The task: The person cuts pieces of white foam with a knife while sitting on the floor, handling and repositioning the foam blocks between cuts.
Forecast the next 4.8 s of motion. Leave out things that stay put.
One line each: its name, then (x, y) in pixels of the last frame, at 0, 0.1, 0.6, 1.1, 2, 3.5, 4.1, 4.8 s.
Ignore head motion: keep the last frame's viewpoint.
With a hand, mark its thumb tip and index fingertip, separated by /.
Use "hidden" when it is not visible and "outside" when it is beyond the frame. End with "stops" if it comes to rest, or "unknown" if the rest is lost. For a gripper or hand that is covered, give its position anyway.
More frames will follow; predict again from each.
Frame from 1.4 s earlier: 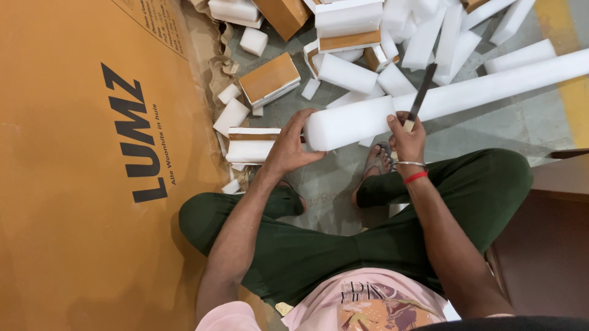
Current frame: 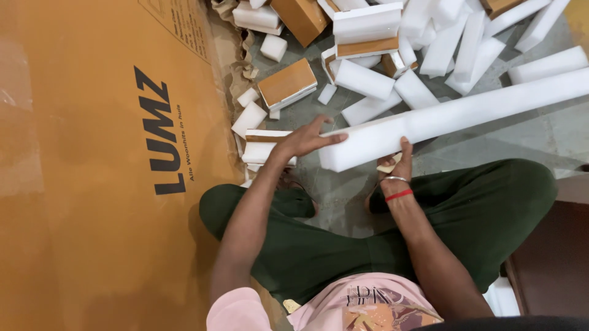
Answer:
knife with pale handle: (388, 165) (384, 170) (373, 177) (380, 134) (408, 145) hidden (345, 46) (315, 96)
long white foam strip: (474, 109) (475, 111) (488, 109) (460, 107) (434, 73) (363, 74) (363, 70) (356, 75)
white foam block: (364, 146) (360, 152) (348, 160) (320, 155) (302, 127) (292, 123) (294, 121) (306, 124)
foam-lined cardboard corner protector: (267, 148) (267, 148) (267, 148) (267, 148) (267, 148) (261, 155) (305, 4) hidden
left hand: (339, 132)/(328, 114) (348, 143)/(333, 123) (375, 157)/(364, 149) (342, 161)/(338, 131) (325, 127)/(325, 104) (314, 113)/(317, 84) (316, 104)/(316, 75) (324, 104)/(327, 77)
right hand: (405, 138)/(398, 142) (399, 143)/(392, 148) (388, 151)/(385, 156) (375, 161)/(373, 159) (392, 163)/(394, 158) (317, 126)/(319, 123) (325, 72)/(332, 69) (297, 163)/(297, 152)

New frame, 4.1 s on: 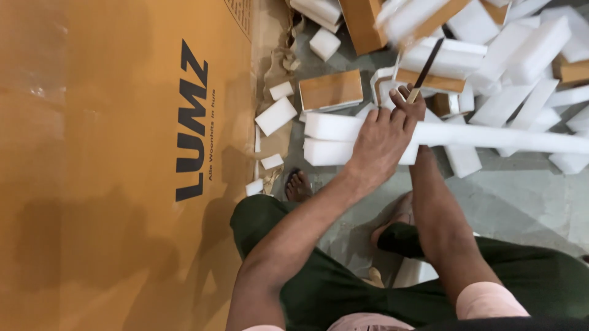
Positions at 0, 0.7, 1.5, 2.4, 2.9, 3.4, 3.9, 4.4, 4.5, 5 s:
knife with pale handle: (425, 71) (364, 107) (317, 135) (294, 156) (313, 144) (290, 149) (363, 204) (415, 180) (408, 177) (404, 175)
long white foam strip: (465, 135) (437, 126) (452, 134) (454, 136) (461, 142) (465, 149) (486, 184) outside outside outside
white foam block: (354, 154) (362, 156) (377, 154) (380, 154) (385, 156) (388, 159) (341, 169) (349, 178) (349, 182) (349, 172)
small white foam scrap: hidden (310, 133) (291, 127) (270, 146) (274, 152) (274, 152) hidden hidden hidden hidden
small white foam scrap: (304, 104) (304, 104) (304, 104) (304, 104) (277, 125) (256, 137) (321, 155) stops
left hand: (387, 144)/(404, 115) (391, 143)/(409, 116) (418, 153)/(422, 125) (423, 149)/(423, 124) (426, 154)/(430, 128) (428, 157)/(431, 132) (367, 172)/(380, 142) (369, 182)/(383, 152) (373, 193)/(376, 154) (373, 183)/(381, 150)
right hand: (391, 91)/(398, 88) (319, 173)/(322, 159) (322, 156)/(322, 143) (313, 167)/(304, 160) (319, 166)/(314, 154) (296, 167)/(297, 157) (377, 221)/(378, 221) (411, 213)/(414, 209) (405, 210)/(412, 200) (401, 212)/(408, 208)

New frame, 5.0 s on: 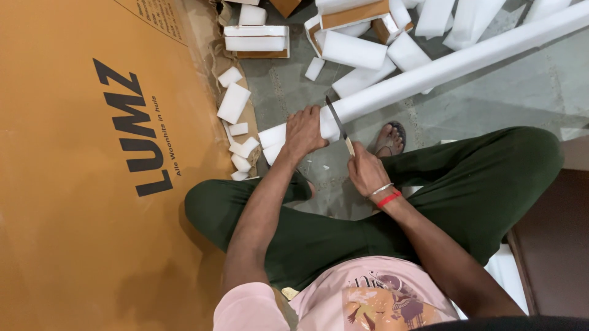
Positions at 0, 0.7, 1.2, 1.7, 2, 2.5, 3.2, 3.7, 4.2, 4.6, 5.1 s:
knife with pale handle: (339, 124) (335, 120) (338, 131) (324, 115) (344, 147) (335, 151) (361, 102) (357, 110) (475, 29) (356, 81) (418, 99)
long white foam strip: (428, 76) (428, 78) (429, 84) (430, 83) (429, 87) (476, 98) stops
white foam block: (299, 143) (301, 145) (303, 147) (302, 150) (303, 148) (298, 144) (320, 146) (314, 152) (313, 137) (323, 142) (383, 121)
white foam block: hidden hidden hidden hidden hidden (277, 137) (313, 144) (339, 149) outside hidden hidden
left hand: (324, 143)/(318, 112) (325, 145)/(320, 118) (327, 148)/(320, 120) (325, 149)/(320, 124) (327, 149)/(321, 123) (322, 138)/(316, 111) (335, 143)/(325, 108) (334, 146)/(327, 123) (326, 137)/(315, 114) (334, 131)/(330, 111) (329, 102)/(323, 102)
right hand: (350, 157)/(356, 151) (348, 153)/(354, 150) (351, 161)/(355, 155) (343, 151)/(347, 147) (353, 165)/(356, 160) (348, 165)/(351, 161) (350, 141)/(352, 118) (351, 148)/(353, 136) (458, 22)/(453, 28) (354, 121)/(358, 104) (402, 116)/(416, 95)

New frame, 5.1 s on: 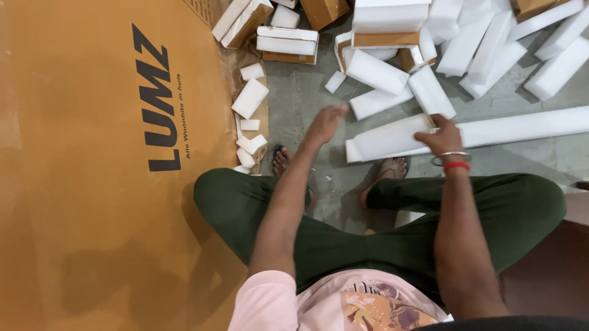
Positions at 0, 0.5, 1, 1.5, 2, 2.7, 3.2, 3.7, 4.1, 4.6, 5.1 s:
knife with pale handle: (432, 122) (443, 110) (436, 103) (417, 94) (411, 92) (414, 92) (417, 92) (422, 144) (408, 143) (407, 145) (409, 147)
long white foam strip: (483, 132) (497, 126) (502, 122) (479, 120) (474, 117) (491, 114) (498, 115) (511, 111) (502, 113) (509, 119) (496, 119)
white foam block: (394, 138) (401, 133) (395, 133) (382, 126) (378, 125) (372, 124) (374, 124) (379, 125) (371, 129) (360, 134) (359, 134)
left hand: (346, 111)/(338, 110) (353, 149)/(331, 147) (350, 141)/(339, 123) (340, 138)/(344, 107) (351, 137)/(342, 102) (346, 125)/(337, 107) (349, 125)/(339, 108) (360, 128)/(350, 107) (351, 132)/(347, 110) (346, 133)/(331, 119) (390, 138)/(372, 120)
right hand: (414, 136)/(429, 118) (430, 133)/(445, 125) (428, 132)/(437, 123) (417, 125)/(417, 118) (410, 126)/(411, 118) (406, 121)/(412, 119) (406, 121)/(413, 117) (418, 120)/(416, 132) (405, 124)/(398, 128) (400, 126)/(403, 137) (405, 129)/(403, 134)

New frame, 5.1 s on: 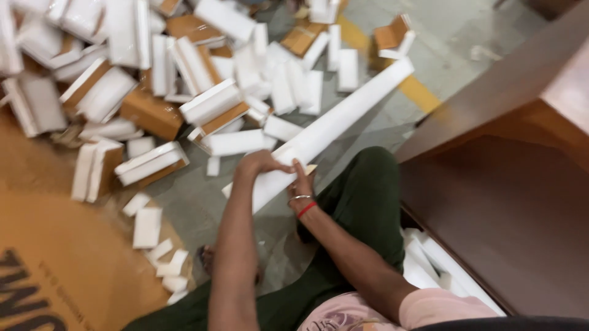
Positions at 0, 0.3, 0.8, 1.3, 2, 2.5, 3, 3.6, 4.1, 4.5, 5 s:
knife with pale handle: (310, 170) (311, 172) (310, 175) (313, 174) (303, 148) (271, 161) (286, 156) (297, 162) (294, 201) (294, 201) (296, 193)
long white foam strip: (329, 126) (337, 123) (331, 123) (334, 120) (322, 130) (316, 141) (319, 134) (325, 141) (311, 133) (310, 133) (308, 139)
white foam block: (267, 185) (270, 186) (271, 196) (259, 188) (244, 198) (245, 207) (246, 214) (257, 211) (241, 210) (244, 208) (246, 208)
left hand: (290, 174)/(272, 167) (292, 175)/(278, 169) (292, 183)/(284, 178) (289, 189)/(271, 160) (258, 176)/(256, 162) (259, 182)/(255, 171) (264, 208)/(251, 181) (274, 204)/(259, 176) (260, 203)/(246, 177) stops
right hand: (296, 160)/(301, 163) (298, 162)/(303, 160) (297, 167)/(304, 165) (305, 164)/(305, 173) (301, 164)/(297, 162) (282, 186)/(280, 184) (290, 186)/(289, 181) (294, 185)/(294, 180) (312, 215)/(309, 200) (309, 216)/(303, 201) (307, 217)/(302, 208)

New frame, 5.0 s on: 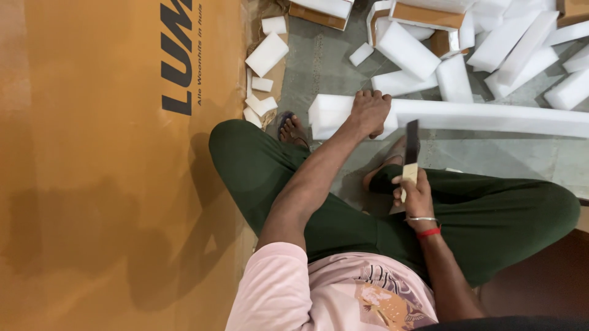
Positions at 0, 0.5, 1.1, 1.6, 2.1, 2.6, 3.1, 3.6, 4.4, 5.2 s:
knife with pale handle: (411, 154) (396, 126) (391, 124) (389, 114) (388, 123) (382, 140) (374, 142) (385, 132) (435, 107) (459, 61)
long white foam strip: (456, 116) (492, 113) (509, 105) (505, 109) (504, 110) (509, 113) (508, 110) (549, 132) stops
white foam block: (352, 126) (345, 124) (344, 123) (344, 125) (346, 126) (343, 126) (341, 127) (338, 116) (371, 138) (360, 138)
white foam block: hidden hidden hidden hidden hidden hidden hidden (371, 105) (393, 143) hidden
left hand: (371, 132)/(381, 102) (364, 132)/(376, 103) (362, 128)/(377, 100) (363, 128)/(379, 102) (364, 132)/(375, 105) (364, 131)/(375, 103) (360, 135)/(369, 106) (361, 129)/(363, 91) (392, 129)/(388, 104) (377, 130)/(369, 108)
right hand: (401, 182)/(402, 170) (395, 157)/(406, 146) (388, 160)/(395, 159) (386, 148)/(394, 146) (387, 156)/(394, 152) (382, 156)/(387, 153) (377, 148)/(380, 144) (381, 161)/(387, 154) (407, 127)/(409, 130) (429, 92)/(437, 89)

